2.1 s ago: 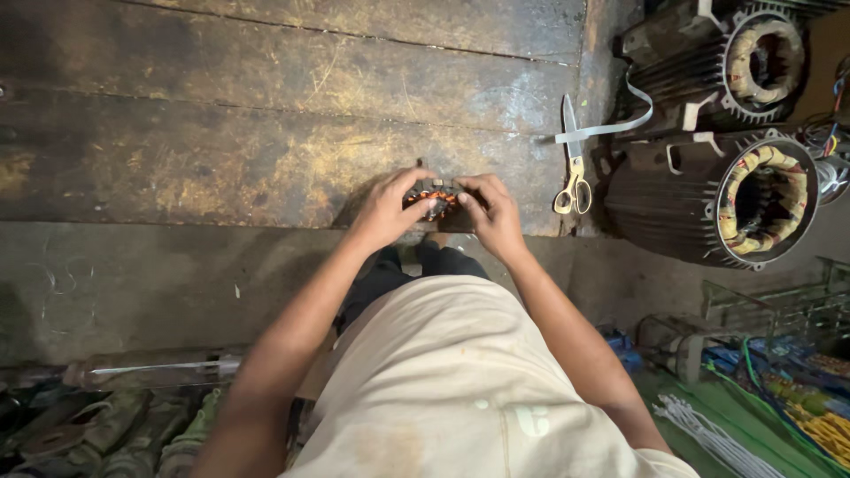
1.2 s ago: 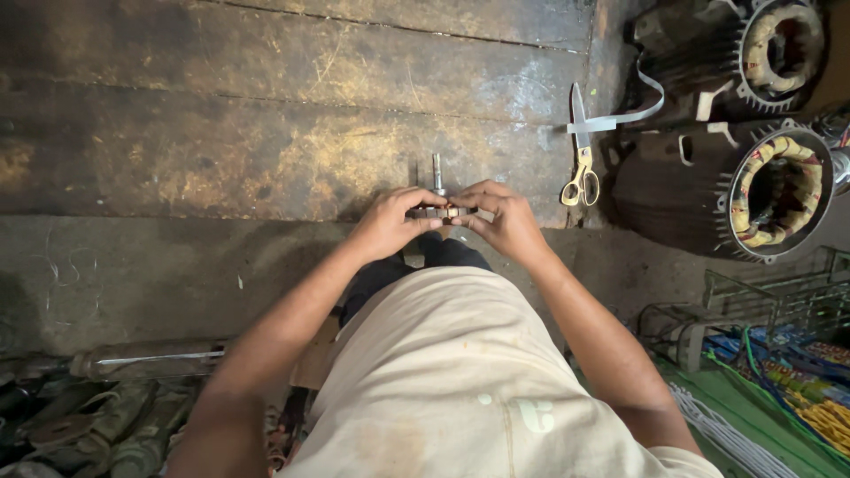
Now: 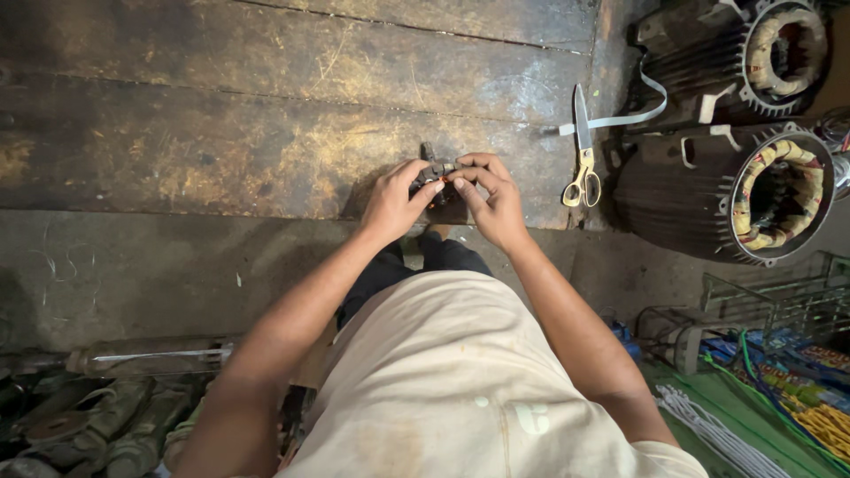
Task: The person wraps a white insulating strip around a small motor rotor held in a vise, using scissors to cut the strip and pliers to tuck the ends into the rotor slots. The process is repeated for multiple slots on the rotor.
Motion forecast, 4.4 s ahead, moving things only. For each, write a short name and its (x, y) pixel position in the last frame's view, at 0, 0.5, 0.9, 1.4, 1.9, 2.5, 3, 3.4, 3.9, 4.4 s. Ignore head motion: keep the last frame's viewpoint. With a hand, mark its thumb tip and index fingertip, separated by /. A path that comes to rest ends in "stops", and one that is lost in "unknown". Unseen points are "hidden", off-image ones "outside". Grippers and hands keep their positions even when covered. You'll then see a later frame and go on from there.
gold-handled scissors: (584, 154) (584, 154) (584, 154) (629, 139) (600, 163) (562, 187) (548, 192) (577, 157) (564, 153) (564, 153)
long white insulating strip: (632, 119) (632, 119) (632, 119) (634, 117) (626, 126) (620, 130) (604, 114) (583, 103) stops
small white insulation piece: hidden hidden hidden hidden hidden hidden hidden (564, 199) (528, 236) (465, 223)
left hand: (438, 184)/(430, 168) (438, 184)/(431, 163) (514, 168)/(510, 140) (557, 125)/(561, 119) (560, 123)/(554, 110) (566, 134)/(562, 128) (563, 132)/(557, 127) (565, 200)/(556, 196) (518, 235)/(518, 231) (457, 225)/(458, 220)
right hand: (459, 184)/(455, 177) (479, 189)/(474, 177) (570, 162)/(590, 136) (595, 170)/(607, 151) (591, 201)/(582, 206) (571, 223)/(565, 240) (568, 235)/(560, 248) (603, 207)/(611, 191) (544, 243)/(546, 235) (476, 243)/(479, 232)

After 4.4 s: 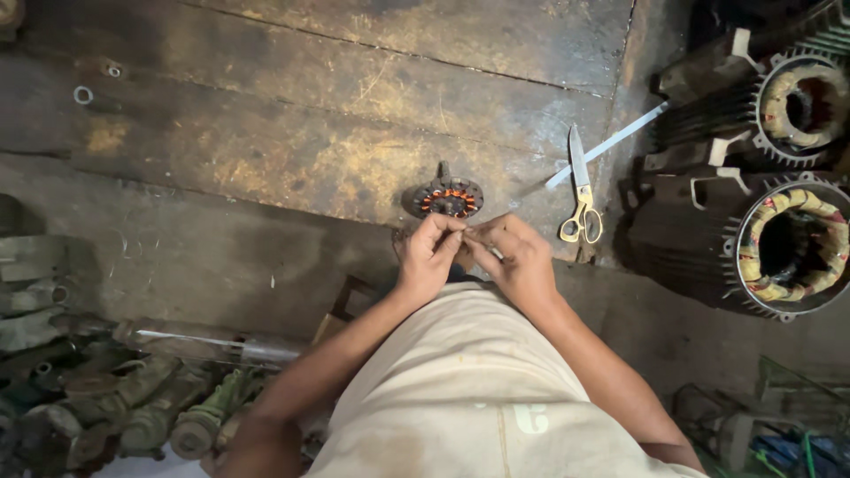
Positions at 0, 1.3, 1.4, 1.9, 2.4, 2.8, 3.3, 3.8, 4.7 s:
small white insulation piece: (465, 230) (443, 221) (448, 220) (443, 183) (445, 188) (444, 187) hidden hidden hidden
left hand: (460, 235)/(462, 231) (442, 225)/(445, 222) (445, 220)/(447, 219) (434, 194)/(433, 171) (439, 197)/(439, 177) (441, 195)/(439, 180) (444, 196)/(439, 178) (443, 199)/(444, 179) (443, 191)/(440, 174)
right hand: (470, 246)/(473, 235) (447, 228)/(452, 221) (450, 221)/(453, 214) (454, 196)/(453, 187) (458, 201)/(453, 192) (453, 198)/(453, 188) (454, 198)/(449, 186) (455, 196)/(452, 187) (451, 192)/(466, 181)

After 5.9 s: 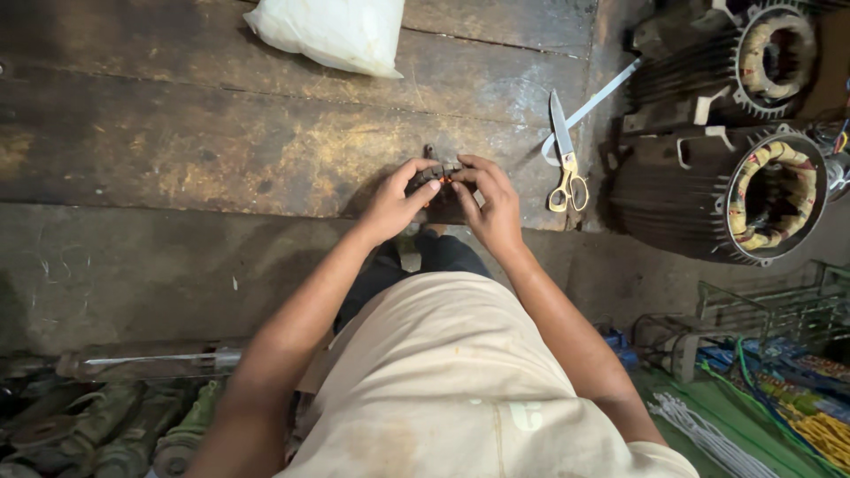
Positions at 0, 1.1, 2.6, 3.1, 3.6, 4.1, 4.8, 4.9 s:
gold-handled scissors: (566, 157) (566, 157) (539, 199) (562, 173) (577, 157) stops
long white insulating strip: (584, 109) (584, 109) (590, 119) (604, 96) stops
small white insulation piece: hidden hidden hidden (552, 166) (558, 233) (531, 239) (487, 212) (477, 213)
left hand: (437, 183)/(437, 167) (580, 188)/(574, 158) (547, 152)/(545, 144) (552, 171)/(545, 167) (553, 235)/(551, 231) (520, 238)/(518, 232) (481, 226)/(478, 221) (474, 224)/(469, 221)
right hand: (455, 185)/(458, 175) (595, 190)/(609, 185) (556, 244)/(562, 256) (578, 219)/(591, 220) (572, 241)/(574, 228) (547, 257)/(550, 247) (493, 211)/(487, 197) (491, 214)/(491, 201)

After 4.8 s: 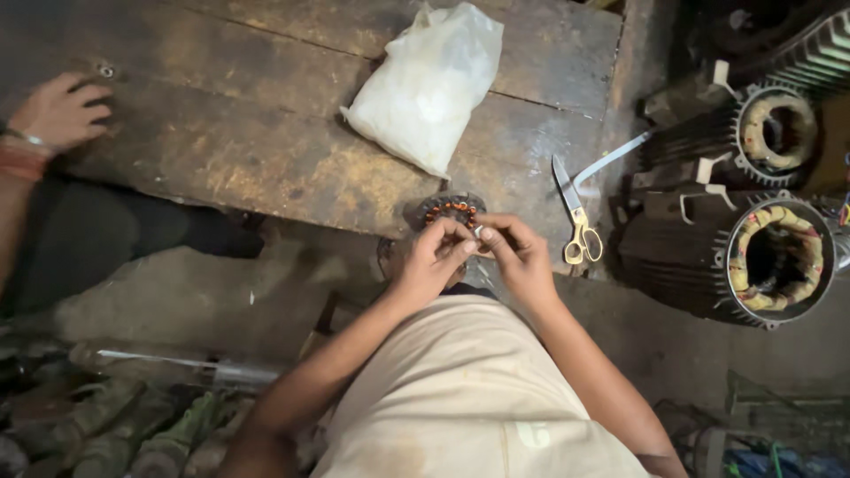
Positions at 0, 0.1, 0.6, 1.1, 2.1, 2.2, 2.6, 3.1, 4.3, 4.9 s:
small white insulation piece: (478, 232) (469, 232) (451, 228) (464, 216) (458, 197) (456, 198) hidden hidden hidden hidden
left hand: (471, 243)/(469, 240) (465, 240)/(462, 239) (444, 233)/(449, 228) (443, 227)/(440, 209) (452, 209)/(446, 197) (452, 208)/(445, 194) (451, 207)/(444, 192) (446, 214)/(446, 193) (450, 211)/(443, 185) (448, 205)/(450, 194)
right hand: (483, 232)/(479, 220) (481, 234)/(482, 222) (455, 241)/(458, 228) (469, 218)/(470, 212) (467, 205)/(468, 196) (466, 206)/(467, 196) (464, 204)/(462, 193) (463, 202)/(463, 196) (470, 209)/(476, 194) (467, 205)/(471, 194)

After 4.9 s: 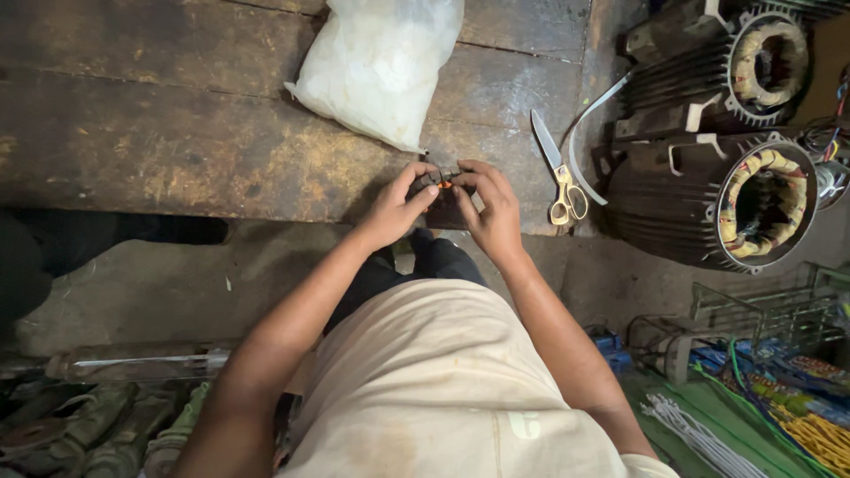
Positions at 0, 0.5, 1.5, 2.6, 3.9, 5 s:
small copper-wound motor rotor: (442, 182) (436, 183) (439, 186) (434, 194) (411, 216) hidden
long white insulating strip: (575, 126) (575, 126) (575, 126) (575, 126) (575, 126) (537, 173)
left hand: (435, 190)/(435, 173) (435, 191)/(434, 179) (428, 200)/(423, 187) (429, 208)/(431, 181) (412, 225)/(409, 208) (533, 186)/(541, 147)
right hand: (456, 190)/(459, 179) (454, 191)/(454, 183) (458, 192)/(453, 185) (448, 208)/(450, 184) (438, 234)/(437, 212) (542, 191)/(540, 175)

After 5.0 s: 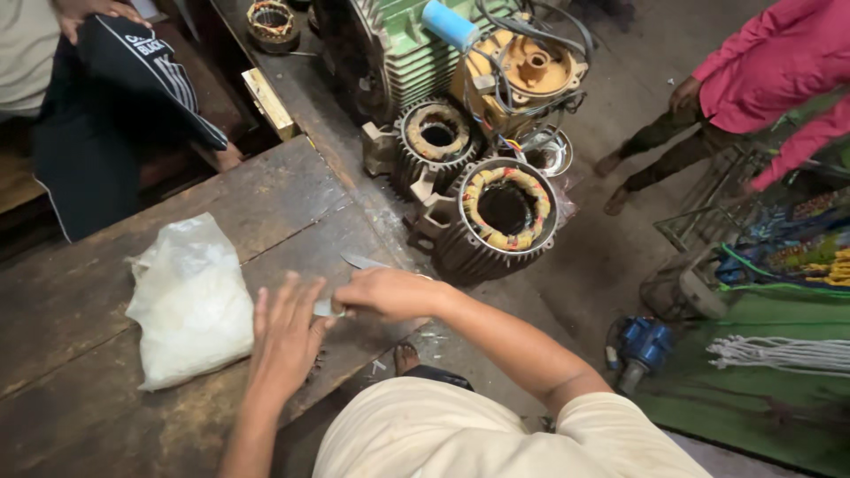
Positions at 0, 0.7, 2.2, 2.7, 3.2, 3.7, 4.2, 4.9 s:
gold-handled scissors: (372, 266) (405, 255) (374, 301) (379, 299) (390, 248) stops
long white insulating strip: (325, 308) (386, 197) (366, 219) (377, 234) (380, 217) stops
small white insulation piece: hidden hidden hidden hidden (369, 315) (344, 364) (306, 381) (285, 371)
left hand: (328, 319)/(312, 291) (323, 282)/(321, 283) (334, 260)/(328, 257) (328, 258)/(321, 257) (367, 321)/(366, 319) (349, 364)/(346, 359) (308, 379)/(306, 374) (289, 374)/(290, 368)
right hand: (356, 309)/(344, 301) (421, 283)/(417, 271) (389, 338)/(404, 345) (396, 332)/(411, 342) (397, 299)/(388, 286) (349, 374)/(345, 365) (312, 389)/(303, 379) (289, 377)/(284, 368)

